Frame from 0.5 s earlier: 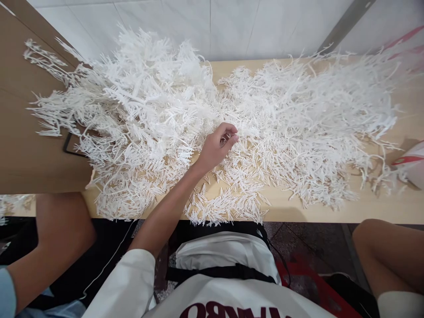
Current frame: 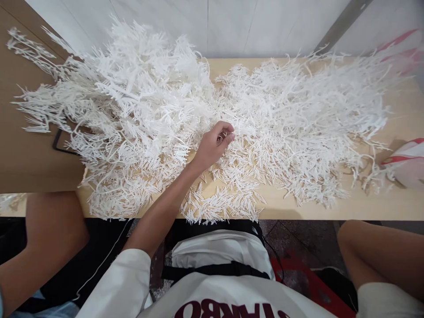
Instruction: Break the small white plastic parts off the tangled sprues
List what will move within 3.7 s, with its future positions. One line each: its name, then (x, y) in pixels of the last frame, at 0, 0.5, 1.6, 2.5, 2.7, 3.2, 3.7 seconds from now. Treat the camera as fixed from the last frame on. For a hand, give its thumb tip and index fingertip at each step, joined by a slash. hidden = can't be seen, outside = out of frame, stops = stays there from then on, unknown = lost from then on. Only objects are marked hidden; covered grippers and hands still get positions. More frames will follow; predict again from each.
small white plastic sprig: (224, 135) (230, 137) (247, 138) hidden hidden hidden hidden
left hand: (235, 135)/(233, 132) (228, 126)/(223, 124) (239, 141)/(237, 139) (210, 270)/(214, 260) (208, 266)/(215, 257) (212, 240)/(222, 234) unknown

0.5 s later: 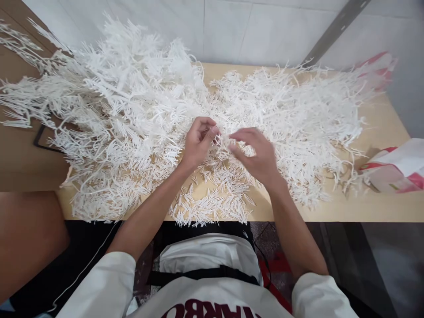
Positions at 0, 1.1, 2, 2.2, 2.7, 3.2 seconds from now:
small white plastic sprig: (219, 140) (236, 141) hidden hidden hidden hidden
left hand: (217, 129)/(213, 126) (228, 144)/(227, 142) (197, 273)/(202, 263) (195, 269)/(203, 259) (200, 243)/(211, 236) unknown
right hand: (225, 154)/(224, 137) (249, 134)/(244, 137) (318, 148)/(316, 145) (277, 226)/(261, 225) (220, 255)/(219, 242) (225, 253)/(226, 240)

